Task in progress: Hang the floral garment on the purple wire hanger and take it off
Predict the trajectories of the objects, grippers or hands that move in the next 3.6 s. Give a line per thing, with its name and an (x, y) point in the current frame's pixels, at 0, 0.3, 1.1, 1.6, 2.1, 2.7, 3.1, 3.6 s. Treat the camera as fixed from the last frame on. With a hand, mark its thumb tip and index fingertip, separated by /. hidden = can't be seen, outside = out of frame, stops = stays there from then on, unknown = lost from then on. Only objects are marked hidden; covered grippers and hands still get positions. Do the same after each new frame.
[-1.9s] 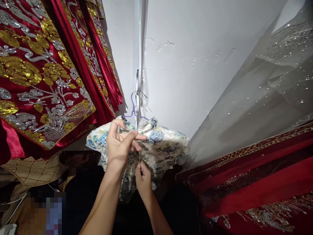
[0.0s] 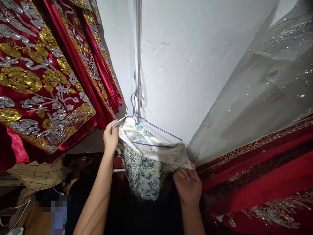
white and blue floral garment: (146, 160) (141, 158) (153, 174) (147, 192) (124, 173) (137, 176) (132, 170) (129, 167)
right hand: (190, 169)/(194, 171) (182, 167)/(186, 168) (160, 163)/(150, 170) (146, 187)/(146, 183) (141, 140)/(139, 141) (157, 143)/(156, 145) (159, 142)/(164, 146) (145, 153)/(146, 158)

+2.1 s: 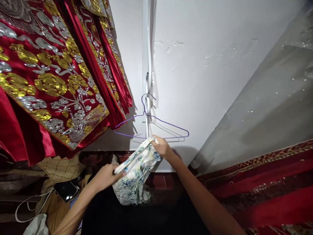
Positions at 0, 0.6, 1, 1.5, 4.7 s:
white and blue floral garment: (136, 173) (148, 176) (144, 170) (142, 168) (138, 158)
left hand: (126, 174)/(118, 179) (123, 182)/(123, 183) (109, 154)/(114, 151) (126, 132)/(128, 130) (131, 165)/(128, 159)
right hand: (153, 141)/(151, 142) (169, 145)/(168, 146) (171, 144)/(177, 148) (158, 155)/(158, 160) (149, 164)/(146, 171)

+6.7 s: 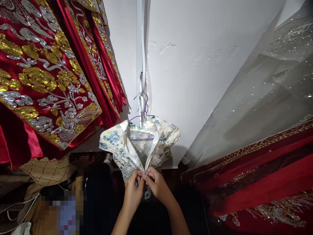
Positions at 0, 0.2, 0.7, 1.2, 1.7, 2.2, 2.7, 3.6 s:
white and blue floral garment: (140, 149) (141, 148) (142, 149) (145, 150) (135, 146) (156, 151) (163, 173) (133, 169)
left hand: (144, 176)/(143, 178) (145, 176)/(145, 180) (148, 169)/(148, 171) (143, 135)/(146, 134) (96, 128)/(97, 130) (139, 160)/(138, 165) (165, 177)/(166, 183) (115, 167)/(118, 170)
right hand: (144, 175)/(147, 178) (145, 175)/(149, 185) (153, 128)/(151, 135) (146, 135)/(144, 144) (146, 157)/(148, 166) (148, 180)/(149, 190) (166, 162)/(154, 166) (151, 143)/(146, 137)

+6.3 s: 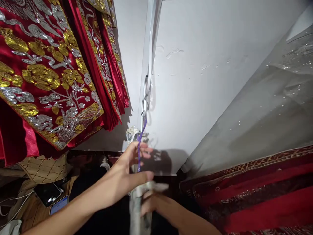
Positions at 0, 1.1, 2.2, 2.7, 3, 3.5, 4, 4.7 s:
white and blue floral garment: (139, 193) (147, 169) (139, 151) (140, 153) stops
purple wire hanger: (141, 136) (143, 127) stops
left hand: (152, 173)/(151, 148) (142, 163)/(137, 172) (143, 173)/(143, 180) (139, 175)/(140, 177) (142, 180)/(142, 180) (146, 178)/(146, 180) (147, 180)/(148, 183) (139, 178)/(140, 180)
right hand: outside/(143, 218) (190, 143)/(184, 148) (145, 175)/(143, 184) (142, 179)/(140, 186) (142, 181)/(142, 191) (150, 178)/(147, 184) (152, 176)/(147, 182) (143, 161)/(139, 165)

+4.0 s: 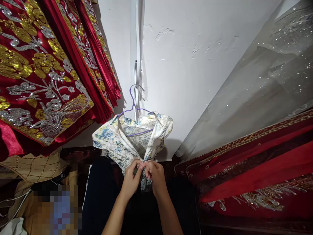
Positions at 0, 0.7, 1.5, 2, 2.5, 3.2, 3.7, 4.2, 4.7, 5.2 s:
white and blue floral garment: (134, 142) (134, 144) (132, 142) (133, 146) (125, 144) (135, 143) (138, 163) (143, 176) (132, 159) (131, 159)
left hand: (143, 166)/(144, 169) (136, 166)/(137, 167) (138, 168)/(139, 172) (135, 129)/(136, 127) (104, 125)/(105, 125) (80, 141)/(83, 142) (117, 153)/(118, 157) (139, 161)/(141, 148) (118, 160)/(115, 165) (106, 153)/(104, 155)
right hand: (147, 162)/(143, 168) (138, 150)/(134, 154) (142, 127)/(135, 129) (142, 132)/(137, 137) (137, 142)/(132, 147) (131, 168)/(127, 175) (147, 177)/(146, 185) (148, 154)/(138, 162) (146, 132)/(142, 125) (152, 139)/(152, 143)

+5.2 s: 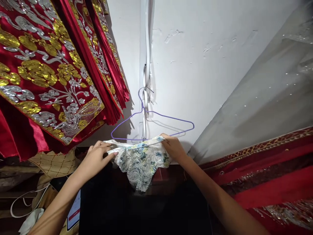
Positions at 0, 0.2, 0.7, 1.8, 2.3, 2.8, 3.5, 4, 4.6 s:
white and blue floral garment: (140, 160) (144, 161) (141, 161) (148, 151) (158, 152) (149, 148) (137, 184) (145, 146) (139, 146)
purple wire hanger: (147, 123) (147, 123) (147, 123) (147, 123) (147, 123) (147, 123) (123, 149) (157, 108) (150, 113)
left hand: (117, 154)/(115, 155) (119, 153)/(110, 160) (117, 144)/(110, 146) (122, 124)/(124, 121) (129, 121)/(132, 118) (120, 122)/(119, 127) (139, 127)/(155, 144) (114, 140)/(118, 133) (130, 152)/(130, 150)
right hand: (161, 141)/(161, 145) (162, 145)/(168, 147) (160, 146)/(168, 149) (182, 130)/(181, 125) unknown

